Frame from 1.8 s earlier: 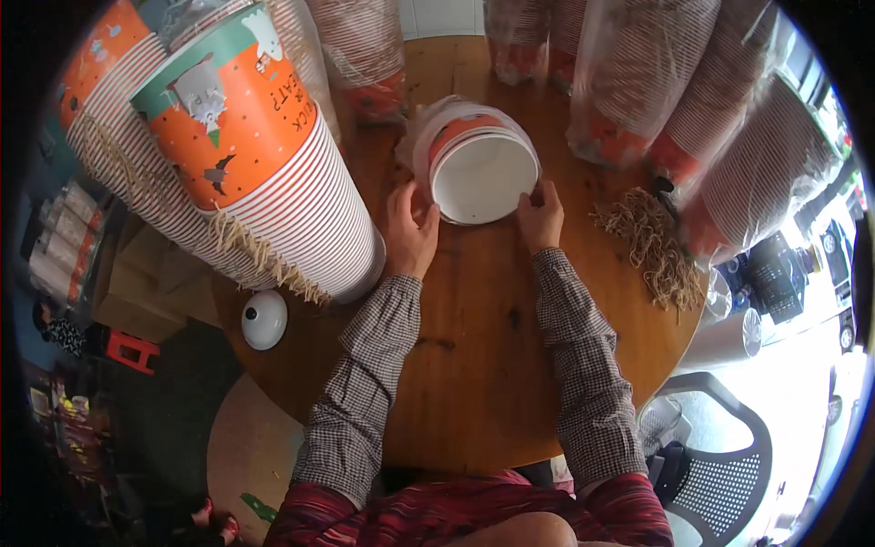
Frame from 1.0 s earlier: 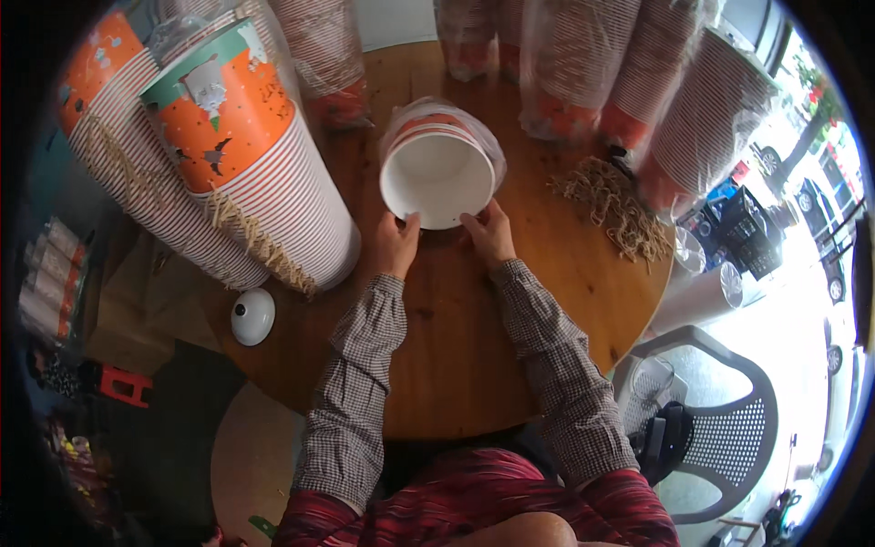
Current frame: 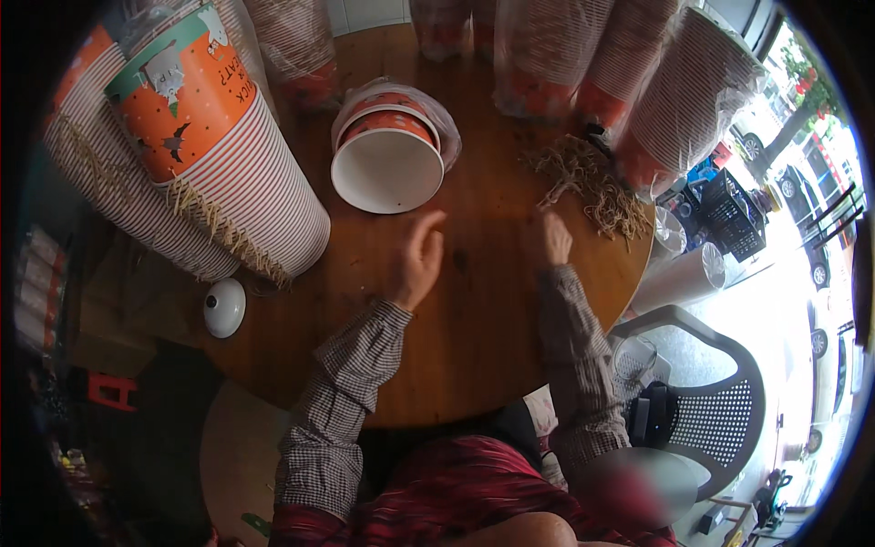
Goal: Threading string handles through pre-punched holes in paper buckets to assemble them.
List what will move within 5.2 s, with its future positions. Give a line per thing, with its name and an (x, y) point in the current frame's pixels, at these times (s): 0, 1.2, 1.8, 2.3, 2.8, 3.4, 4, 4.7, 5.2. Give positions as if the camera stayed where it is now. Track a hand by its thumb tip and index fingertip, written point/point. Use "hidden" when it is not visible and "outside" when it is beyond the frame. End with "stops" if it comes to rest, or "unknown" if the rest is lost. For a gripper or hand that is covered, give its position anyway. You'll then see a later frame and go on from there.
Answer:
single tan string: (550, 202) hidden (523, 267) (466, 310) (449, 317) (436, 308) stops
left hand: (440, 232)/(442, 212) (487, 272)/(478, 270) (506, 298)/(499, 297) (423, 276)/(424, 267) (416, 237)/(418, 207) (377, 221)/(383, 209) (396, 228)/(395, 238) (402, 232)/(399, 238) (402, 230)/(400, 243)
right hand: (533, 221)/(539, 218) (543, 205)/(554, 190) (548, 197)/(559, 185) (576, 180)/(584, 175) (441, 203)/(423, 212) (418, 227)/(417, 239) (412, 237)/(411, 242) stops

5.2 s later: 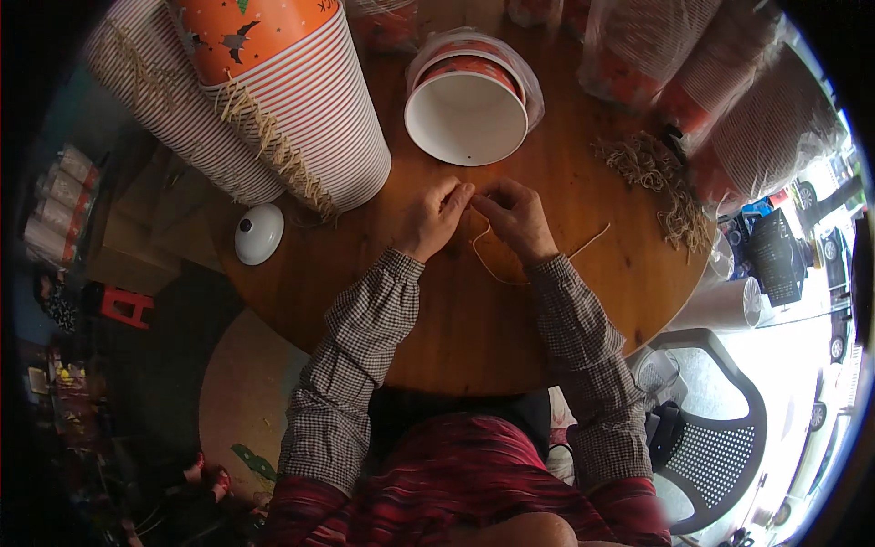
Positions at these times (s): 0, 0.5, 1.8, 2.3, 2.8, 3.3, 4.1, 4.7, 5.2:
orange Halloween paper bucket: (466, 112) (466, 112) (466, 112) (458, 105) (487, 116) (426, 133) (462, 133) (459, 134) (444, 135)
short bucket stack in plastic sleeve: (476, 52) (476, 52) (476, 52) (467, 47) (415, 95) (499, 92) (546, 117) (534, 115) (534, 115)
single tan string: (489, 272) (488, 270) (508, 246) (514, 247) (513, 249) (577, 248) stops
left hand: (471, 183)/(464, 197) (470, 190)/(468, 189) (424, 147)/(403, 122) (443, 155)/(434, 149) (492, 197)/(484, 198) (473, 184)/(476, 163) (474, 181)/(471, 175) (478, 184)/(475, 177) (478, 189)/(479, 173)
right hand: (476, 199)/(481, 200) (481, 197)/(484, 196) (520, 167)/(519, 165) (515, 161)/(511, 162) (514, 168)/(517, 168) (490, 180)/(488, 176) stops

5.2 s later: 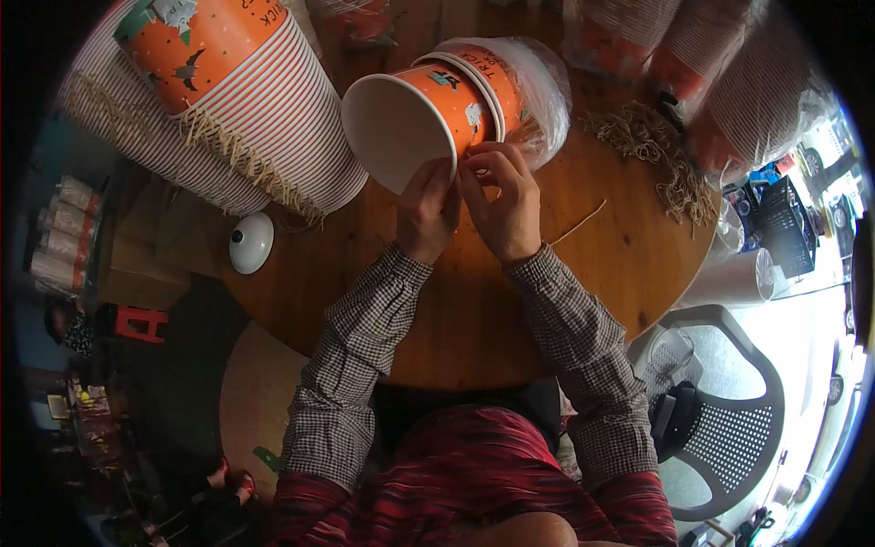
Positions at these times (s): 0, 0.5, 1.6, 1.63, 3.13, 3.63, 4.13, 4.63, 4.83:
orange Halloween paper bucket: (414, 126) (410, 133) (397, 147) (396, 147) (408, 139) stops
single tan string: (573, 228) (576, 226) (575, 227) (575, 227) (500, 240) (500, 241) (506, 240) (577, 227) (577, 229)
left hand: (459, 177)/(458, 160) (459, 175)/(459, 162) (446, 167)/(442, 161) (447, 169)/(443, 163) (477, 173)/(486, 157) (465, 187)/(472, 138) (468, 194)/(476, 137) (474, 175)/(479, 163) (473, 174)/(477, 165)
right hand: (468, 171)/(471, 164) (478, 165)/(478, 156) (475, 169)/(474, 156) (476, 168)/(474, 154) (489, 175)/(485, 166) (485, 178)/(494, 148) (489, 178)/(492, 164) (489, 175)/(493, 170) (487, 174)/(488, 165)

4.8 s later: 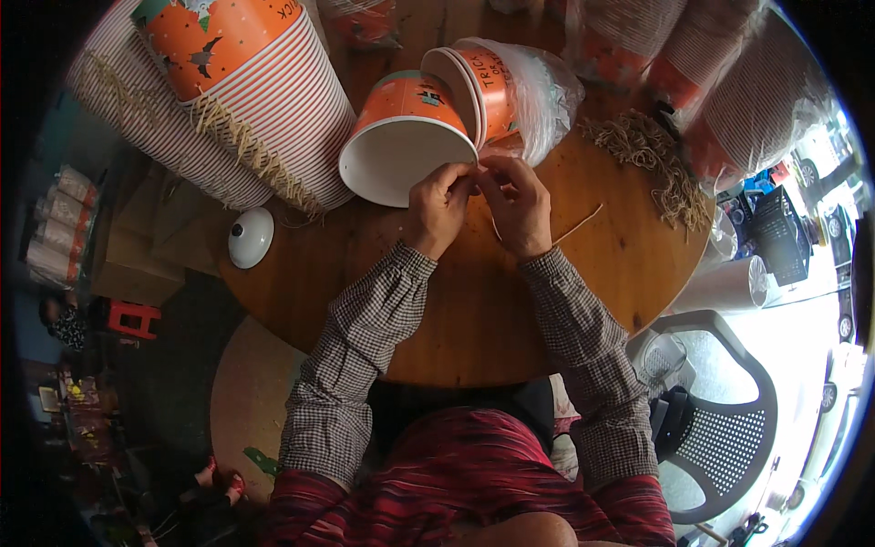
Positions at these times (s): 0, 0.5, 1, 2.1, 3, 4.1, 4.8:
single tan string: (573, 230) (499, 236) (500, 235) (582, 221) (492, 219) (498, 214) (501, 221)
left hand: (472, 175)/(476, 166) (478, 178)/(480, 172) (488, 181)/(487, 172) (484, 177)/(485, 167) (474, 165)/(483, 173) (482, 180)/(481, 173) (491, 186)/(496, 189)
right hand: (486, 175)/(487, 166) (488, 178)/(492, 173) (498, 170)/(503, 175) (497, 187)/(494, 178) (493, 191)/(499, 175) (512, 174)/(515, 170) (503, 182)/(505, 179)

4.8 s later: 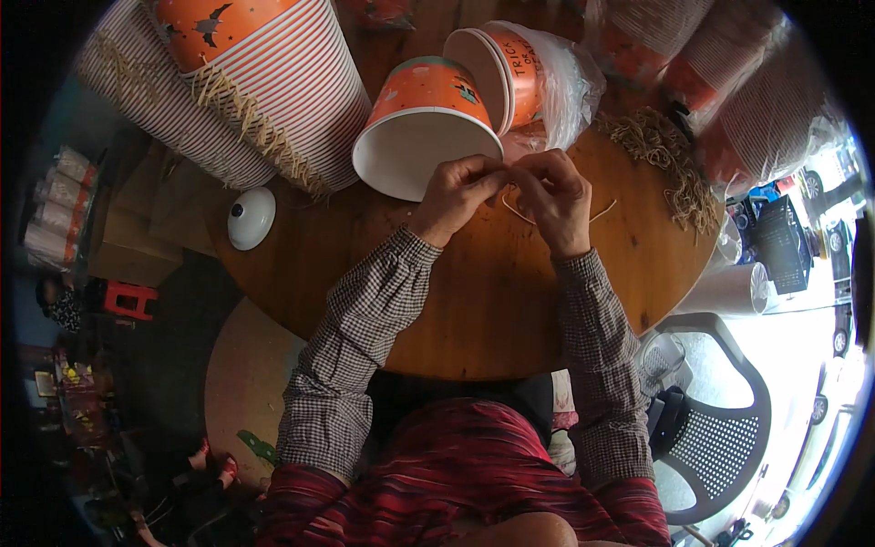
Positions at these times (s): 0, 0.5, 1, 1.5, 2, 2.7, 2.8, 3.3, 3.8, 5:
single tan string: (515, 211) (600, 214) (517, 218) (517, 210) (513, 211) (505, 206) (504, 206) (505, 210) (503, 208) (515, 214)
left hand: (507, 174)/(512, 177) (488, 159)/(500, 161) (512, 178)/(513, 178) (499, 162)/(504, 167) (493, 159)/(497, 162) (493, 161)/(494, 163) (494, 162)/(494, 163) (497, 172)/(496, 164) (493, 174)/(493, 166) (490, 165)/(499, 166)
right hand: (519, 170)/(522, 168) (521, 174)/(523, 165) (519, 173)/(520, 166) (510, 171)/(507, 166) (508, 172)/(511, 165) (507, 175)/(512, 169) (505, 176)/(511, 170) (509, 175)/(511, 169) (503, 177)/(503, 176) (510, 174)/(509, 167)

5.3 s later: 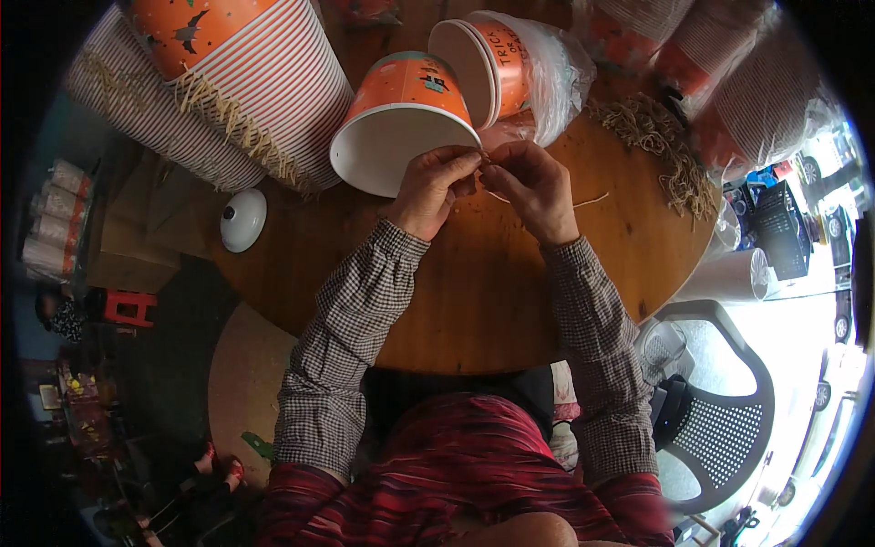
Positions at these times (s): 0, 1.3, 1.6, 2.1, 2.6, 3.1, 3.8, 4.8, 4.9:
left hand: (472, 155)/(483, 156) (476, 153)/(483, 158) (473, 151)/(481, 159) (482, 154)/(487, 161) (483, 158)/(483, 156) (473, 151)/(468, 153) (482, 161)/(480, 174) (485, 161)/(499, 165) (487, 162)/(499, 165)
right hand: (493, 168)/(494, 157) (497, 164)/(496, 156) (493, 167)/(492, 156) (496, 166)/(497, 156) (505, 158)/(509, 157) (510, 159)/(513, 161) (515, 161)/(518, 164) (505, 170)/(507, 169) (506, 170)/(509, 169)

